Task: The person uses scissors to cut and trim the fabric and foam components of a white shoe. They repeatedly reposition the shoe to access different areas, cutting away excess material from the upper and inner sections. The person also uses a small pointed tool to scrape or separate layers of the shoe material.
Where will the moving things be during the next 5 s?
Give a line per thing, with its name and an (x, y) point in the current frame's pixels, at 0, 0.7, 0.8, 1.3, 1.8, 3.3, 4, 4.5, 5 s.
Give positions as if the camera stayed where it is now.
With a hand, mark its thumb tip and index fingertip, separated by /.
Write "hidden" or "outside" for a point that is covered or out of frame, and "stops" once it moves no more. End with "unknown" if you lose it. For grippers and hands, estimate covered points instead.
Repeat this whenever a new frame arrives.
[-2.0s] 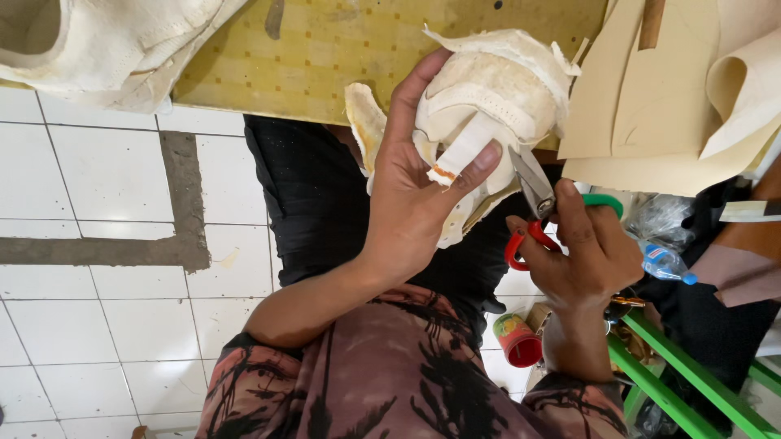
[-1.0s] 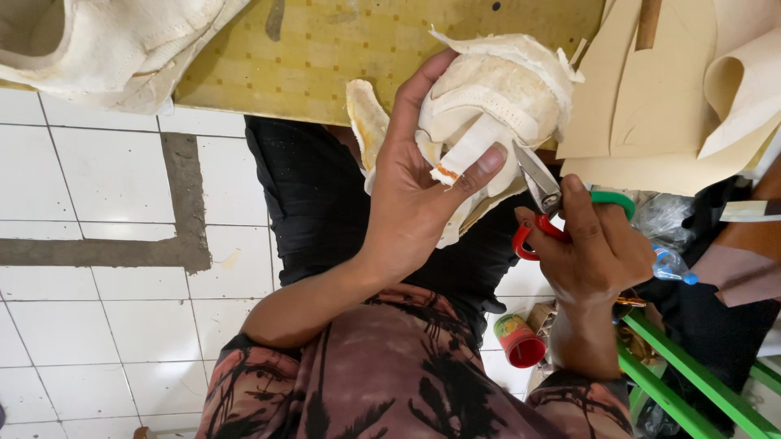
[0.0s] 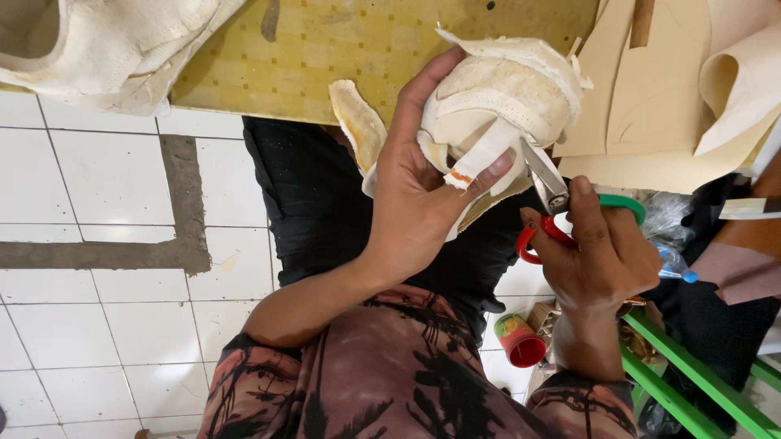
white shoe upper with loose flaps: (491, 119) (497, 117) (499, 117) (494, 119) (491, 110) (470, 114) outside outside outside
scissors with red and green handles: (559, 202) (569, 199) (570, 199) (567, 197) (559, 200) (556, 148) outside (597, 20) outside
left hand: (514, 167)/(456, 64) (520, 167)/(469, 61) (522, 167)/(469, 61) (515, 165)/(464, 62) (487, 136)/(459, 79) outside unknown
right hand: (522, 212)/(581, 191) (537, 206)/(590, 186) (539, 207)/(593, 186) (538, 207)/(590, 183) (537, 205)/(583, 187) (529, 169)/(575, 129) (571, 37)/outside (550, 75)/outside (597, 76)/outside

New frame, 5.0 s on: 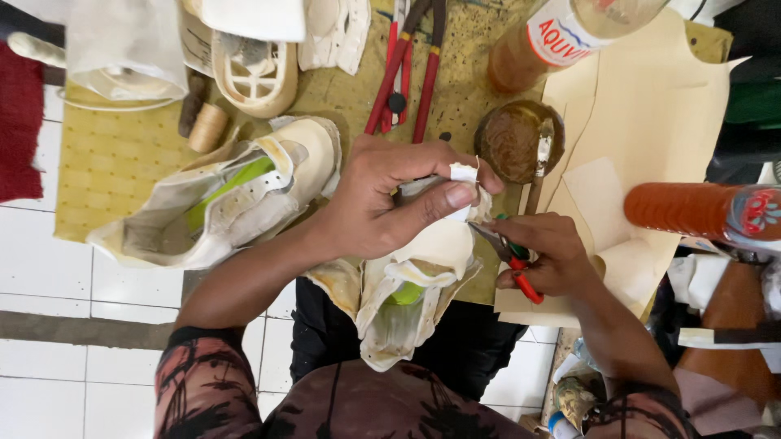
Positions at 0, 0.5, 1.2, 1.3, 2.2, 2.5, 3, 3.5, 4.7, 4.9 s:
white shoe upper with loose flaps: (417, 268) (482, 359) (526, 336) (503, 354) hidden (506, 249) (556, 295) (650, 306) (478, 356) (445, 359)
scissors with red and green handles: (508, 250) (613, 229) (631, 226) (611, 241) (588, 236) (648, 221) (644, 178) outside (559, 363) (526, 326)
right hand: (497, 294)/(486, 230) (561, 285)/(601, 188) (569, 302)/(605, 181) (552, 310)/(599, 202) (530, 270)/(597, 186) (595, 307)/(612, 205) (561, 251)/(584, 183) outside (486, 384)/(531, 350) (473, 365)/(499, 319)

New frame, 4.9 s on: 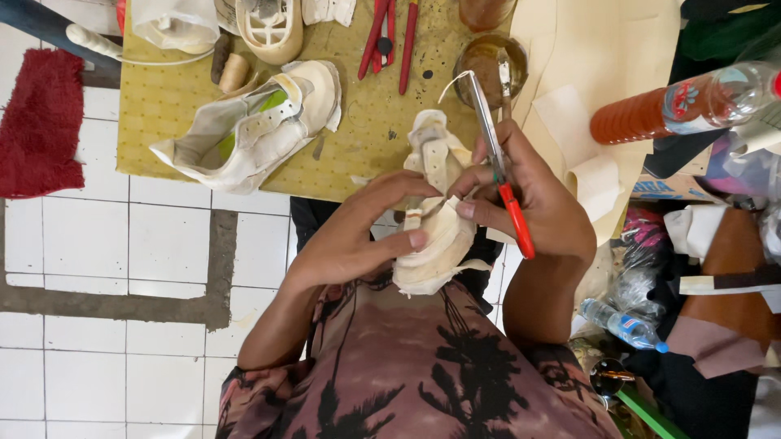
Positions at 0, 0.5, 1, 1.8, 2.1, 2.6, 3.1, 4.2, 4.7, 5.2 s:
white shoe upper with loose flaps: (436, 210) (448, 220) (405, 176) (416, 169) (441, 169) (447, 171) (452, 173) (390, 173) (369, 199) (364, 220)
scissors with red and green handles: (500, 174) (517, 183) (555, 276) (553, 307) (558, 310) (555, 309) (557, 307) (554, 236) (569, 258) (583, 267)
left hand: (427, 241)/(442, 204) (450, 247)/(434, 183) (458, 282)/(393, 223) (452, 321)/(422, 304) (456, 327)/(443, 293) (463, 328)/(453, 276) (464, 331)/(467, 266) (480, 256)/(464, 206) (445, 276)/(394, 220) (458, 302)/(406, 247)
right hand: (460, 215)/(478, 172) (480, 225)/(522, 173) (525, 310)/(545, 250) (565, 337)/(556, 279) (600, 322)/(564, 283) (573, 334)/(556, 281) (565, 338)/(557, 280) (465, 272)/(536, 222) (489, 277)/(553, 240) (496, 302)/(567, 230)

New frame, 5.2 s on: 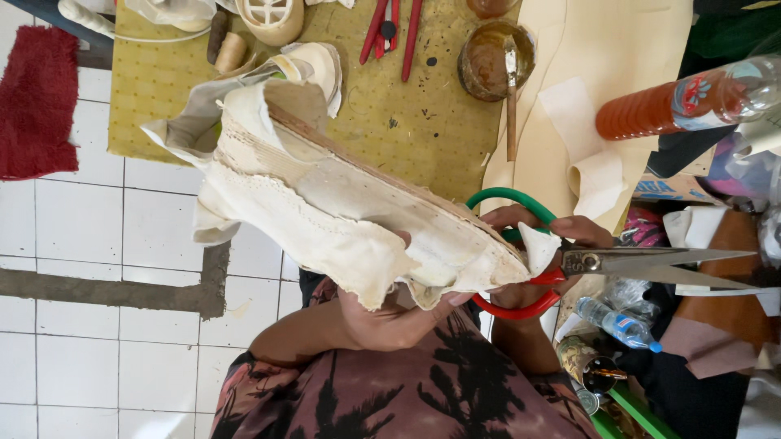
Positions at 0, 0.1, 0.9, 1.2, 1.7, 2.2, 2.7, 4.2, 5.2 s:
white shoe upper with loose flaps: (360, 207) (360, 208) (368, 182) (396, 174) (382, 174) (389, 177) (393, 180) (408, 185) (409, 192)
scissors with red and green handles: (583, 261) (581, 260) (572, 237) (557, 265) (559, 288) (577, 305) (574, 307) (575, 317) (568, 325)
left hand: (454, 294)/(402, 237) (460, 295)/(411, 239) (444, 262)/(382, 220) (443, 220)/(392, 160) (454, 289)/(421, 193) (455, 297)/(444, 210) (457, 309)/(460, 205) (465, 319)/(490, 212) (462, 323)/(491, 208)
right hand: (492, 295)/(568, 223) (493, 297)/(567, 228) (492, 290)/(562, 210) (501, 286)/(540, 230) (552, 303)/(558, 262) (598, 330)/(575, 269) (594, 336)/(572, 275) (580, 365)/(560, 282) (572, 367)/(559, 283)

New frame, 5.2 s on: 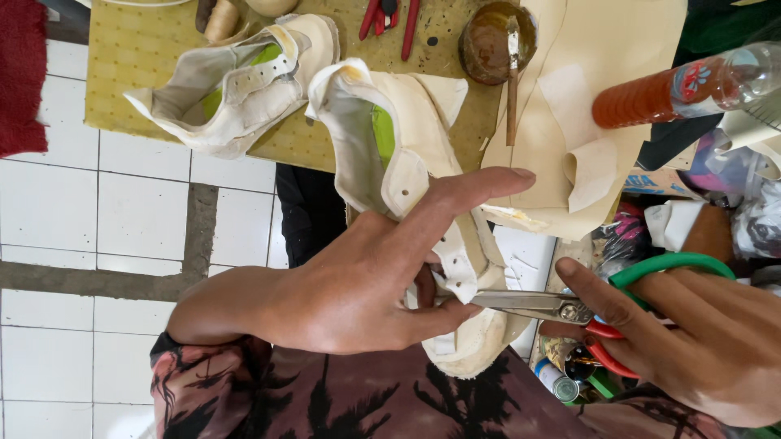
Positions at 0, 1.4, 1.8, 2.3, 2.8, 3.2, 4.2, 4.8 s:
white shoe upper with loose flaps: (421, 171) (410, 164) (418, 169) (482, 179) (469, 235) (469, 221) (456, 186) (478, 185)
scissors with red and green handles: (571, 310) (560, 255) (586, 229) (643, 181) (587, 162) (585, 152) (555, 275) (500, 310)
left hand: (470, 307)/(509, 187) (465, 233)/(413, 136) (439, 224)/(386, 130) (398, 252)/(406, 213) (447, 258)/(489, 201) (450, 231)/(473, 180) (412, 207)/(443, 169) (443, 241)/(469, 212)
right hand: (574, 352)/(564, 268) (508, 269)/(558, 239) (541, 227)/(576, 209) (582, 181)/(624, 169) (523, 187)/(565, 158) (522, 177)/(560, 144) (489, 295)/(531, 260) (569, 345)/(468, 354)

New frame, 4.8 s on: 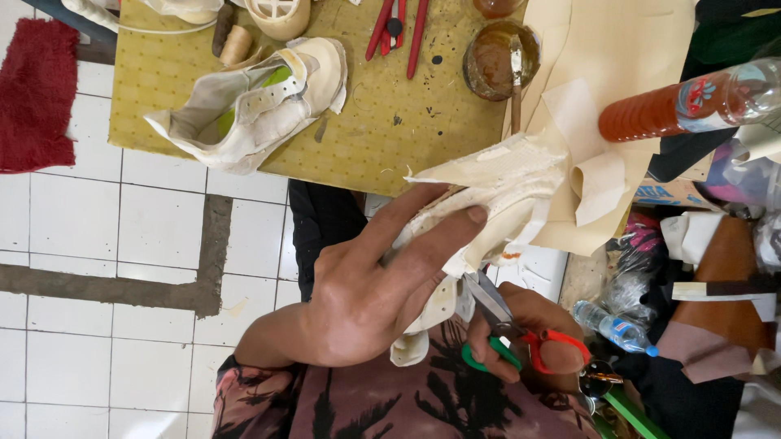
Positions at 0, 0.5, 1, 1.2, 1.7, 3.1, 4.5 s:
white shoe upper with loose flaps: (482, 201) (487, 211) (490, 227) (491, 229) (492, 233) (496, 237) (492, 228)
scissors with red and green handles: (506, 324) (517, 333) (518, 333) (517, 334) (518, 336) (520, 339) (508, 348)
left hand: (448, 255)/(473, 228) (446, 257)/(481, 243) (452, 271)/(493, 254) (449, 264)/(495, 256) (466, 265)/(497, 260) (488, 276)/(504, 270) (497, 348)/(489, 262)
right hand: (574, 361)/(475, 368) (590, 368)/(486, 376) (589, 377)/(490, 370) (583, 383)/(493, 369) (576, 387)/(488, 367) (592, 386)/(493, 382) (579, 389)/(470, 382)

